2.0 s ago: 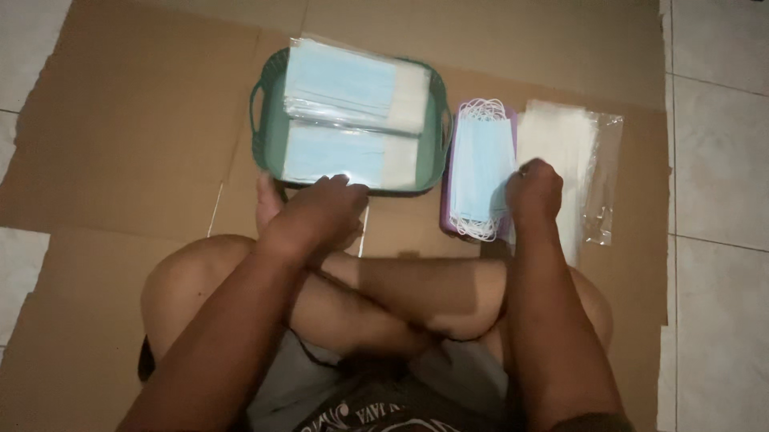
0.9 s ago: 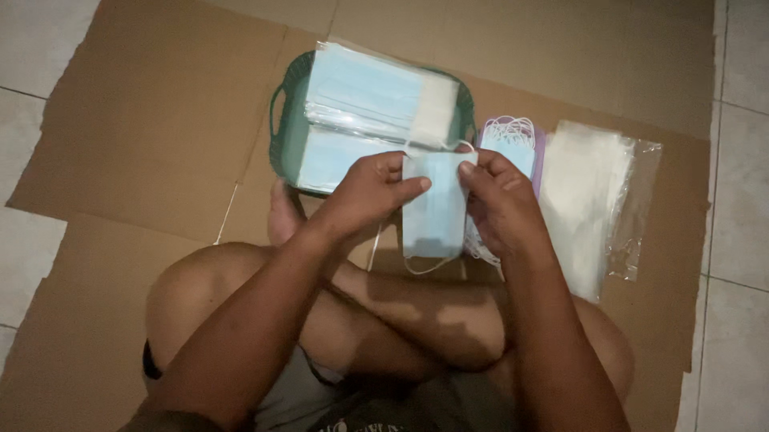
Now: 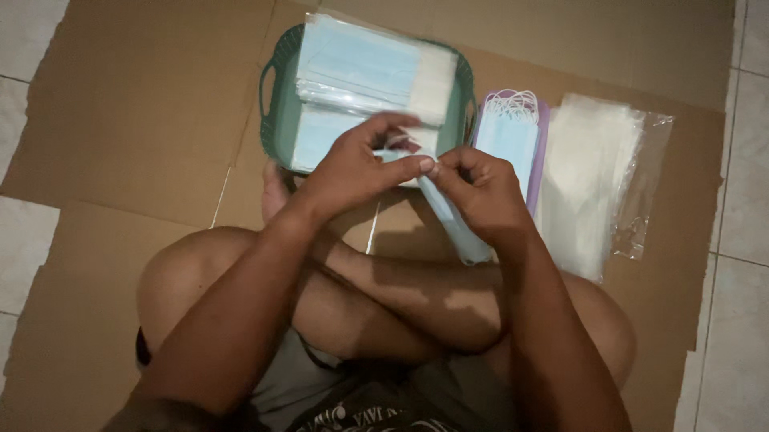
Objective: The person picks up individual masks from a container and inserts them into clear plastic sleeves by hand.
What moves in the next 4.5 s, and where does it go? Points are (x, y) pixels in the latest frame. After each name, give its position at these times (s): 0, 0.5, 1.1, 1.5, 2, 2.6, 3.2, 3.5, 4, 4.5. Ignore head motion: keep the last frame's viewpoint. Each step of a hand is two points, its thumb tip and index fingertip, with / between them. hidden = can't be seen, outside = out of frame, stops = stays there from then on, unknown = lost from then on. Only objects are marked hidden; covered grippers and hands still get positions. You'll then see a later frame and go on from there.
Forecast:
light blue face mask: (442, 202) (408, 162) (418, 186) (434, 197) (427, 192) (418, 176) (404, 137) (393, 160) (425, 190) (414, 179)
left hand: (431, 170)/(420, 124) (360, 114)/(355, 120) (421, 154)/(423, 142) (434, 164)/(435, 157) (420, 150)/(426, 152) (388, 123)/(383, 125) (372, 86)/(352, 111) (387, 120)/(392, 105) (426, 155)/(426, 147) (413, 137)/(415, 133)
right hand: (429, 162)/(431, 174) (469, 181)/(464, 175) (480, 139)/(502, 120) (431, 162)/(443, 158) (458, 139)/(445, 158) (453, 179)/(451, 180) (424, 179)/(426, 172) (430, 165)/(449, 140) (427, 162)/(440, 157) (436, 160)/(435, 168)

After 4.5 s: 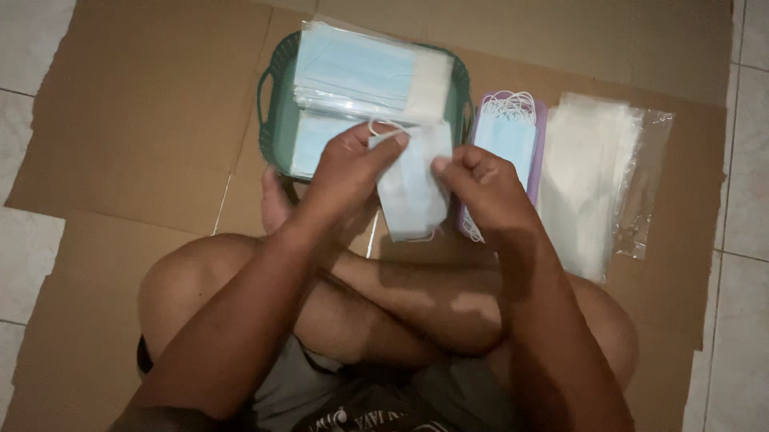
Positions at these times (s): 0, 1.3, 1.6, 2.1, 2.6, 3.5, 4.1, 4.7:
light blue face mask: (411, 180) (408, 195) (425, 188) (418, 192) (412, 186) (372, 145) (409, 208) (418, 197)
left hand: (406, 139)/(409, 135) (413, 160)/(411, 145) (431, 173)/(428, 144) (409, 148)/(412, 142) (412, 137)/(407, 130) (370, 120)/(314, 105) (410, 145)/(420, 114) (408, 137)/(392, 111)
right hand: (430, 161)/(430, 169) (458, 149)/(464, 134) (434, 155)/(441, 149) (475, 133)/(444, 155) (427, 181)/(429, 178) (390, 209)/(385, 204) (444, 158)/(449, 135) (451, 166)/(438, 160)

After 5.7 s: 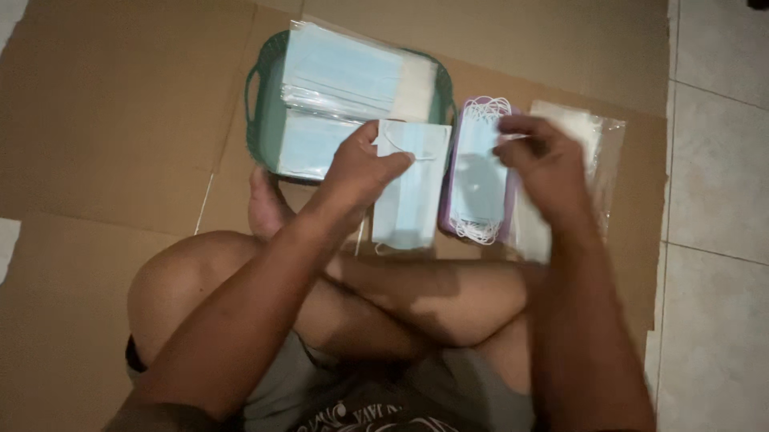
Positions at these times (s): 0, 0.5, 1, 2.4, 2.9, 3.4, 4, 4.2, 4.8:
light blue face mask: (408, 184) (403, 183) (405, 185) (433, 182) (456, 214) (517, 216) (504, 181) (500, 188) (461, 165)
clear plastic sleeve: hidden (546, 198) (547, 201) (440, 189) (428, 209) (467, 219) (409, 153) (397, 153) (378, 147)
left hand: (409, 158)/(400, 127) (409, 160)/(399, 128) (409, 160)/(402, 125) (428, 168)/(421, 121) (419, 133)/(398, 123) (443, 163)/(447, 164) (370, 113)/(363, 120) (356, 96)/(349, 102) (392, 123)/(382, 122)
right hand: (504, 146)/(503, 126) (570, 203)/(577, 206) (580, 192)/(580, 198) (434, 154)/(434, 158) (465, 196)/(460, 191) (511, 201)/(505, 207) (509, 160)/(500, 152) (498, 160)/(496, 155) (468, 135)/(470, 136)

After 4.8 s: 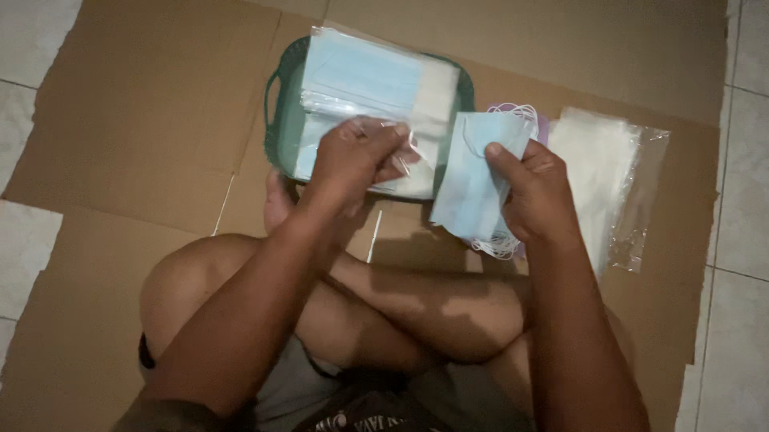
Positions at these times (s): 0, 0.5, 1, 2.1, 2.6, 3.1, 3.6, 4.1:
light blue face mask: (478, 175) (471, 198) (446, 200) (435, 211) (438, 203) (435, 213) (432, 196) (429, 197)
clear plastic sleeve: (390, 154) (378, 135) (386, 132) (419, 139) (424, 141) (425, 144) (413, 129) (409, 126)
left hand: (406, 130)/(397, 128) (394, 113)/(389, 115) (423, 135)/(413, 121) (444, 175)/(435, 118) (439, 178)/(431, 116) (433, 184)/(433, 124) (423, 164)/(414, 93) (403, 128)/(382, 68)
right hand: (487, 144)/(489, 145) (475, 159)/(478, 164) (447, 159)/(446, 163) (440, 170)/(449, 168) (454, 162)/(459, 162) (445, 173)/(454, 183) (458, 181)/(459, 158) (459, 160)/(460, 176)

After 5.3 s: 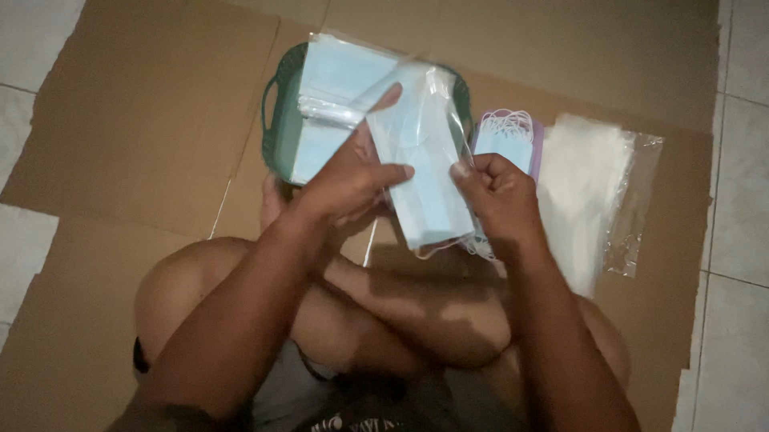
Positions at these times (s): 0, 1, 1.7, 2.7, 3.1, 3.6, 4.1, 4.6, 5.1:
light blue face mask: (423, 174) (410, 146) (413, 150) (416, 155) (426, 150) (427, 151) (415, 158) (418, 159) (421, 155)
clear plastic sleeve: (415, 132) (399, 119) (398, 121) (401, 121) (408, 120) (412, 129) (391, 125) (400, 131) (403, 130)
left hand: (415, 179)/(397, 86) (418, 148)/(399, 101) (434, 160)/(411, 121) (439, 168)/(416, 125) (420, 129)/(425, 127) (428, 147)/(424, 141) (388, 121)/(368, 75) (385, 125)/(366, 90) (391, 124)/(377, 86)
right hand: (454, 167)/(455, 170) (451, 173)/(458, 149) (458, 167)/(471, 150) (447, 173)/(444, 170) (437, 166)/(448, 170) (440, 160)/(454, 162) (442, 174)/(448, 172) (441, 182)/(443, 170) (443, 171)/(444, 165)

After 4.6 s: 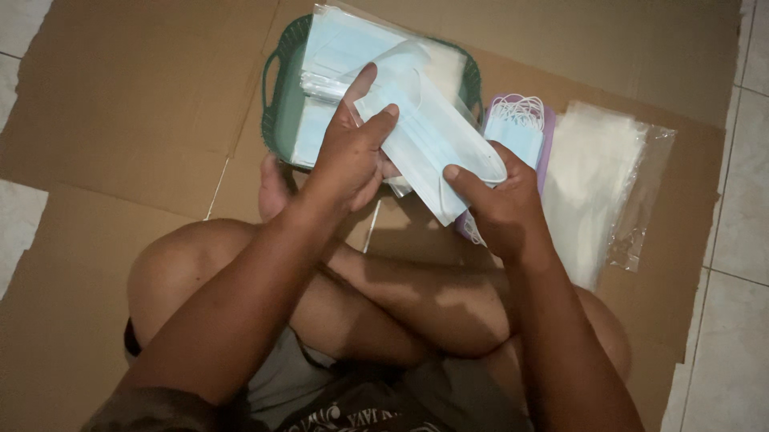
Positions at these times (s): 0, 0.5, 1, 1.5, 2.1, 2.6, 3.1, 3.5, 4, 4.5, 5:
light blue face mask: (427, 144) (430, 140) (432, 124) (432, 126) (427, 124) (409, 115) (415, 99) (389, 116) (395, 94) (387, 89) (387, 73)
clear plastic sleeve: (408, 114) (412, 113) (410, 104) (408, 106) (411, 110) (399, 106) (416, 112) (390, 126) (397, 112) (395, 114) (394, 103)
left hand: (394, 106)/(374, 68) (400, 106)/(386, 65) (438, 122)/(412, 71) (444, 144)/(424, 102) (434, 143)/(414, 95) (416, 138)/(403, 93) (435, 146)/(431, 95) (378, 79)/(408, 83) (366, 87)/(389, 70) (379, 94)/(406, 78) (372, 97)/(369, 67)
right hand: (451, 170)/(452, 156) (453, 158)/(454, 151) (441, 143)/(452, 141) (445, 138)/(457, 143) (479, 151)/(512, 132) (435, 179)/(427, 163) (413, 180)/(416, 155) (400, 196)/(391, 176) (421, 194)/(404, 175) (402, 197)/(406, 168) (409, 180)/(409, 157)

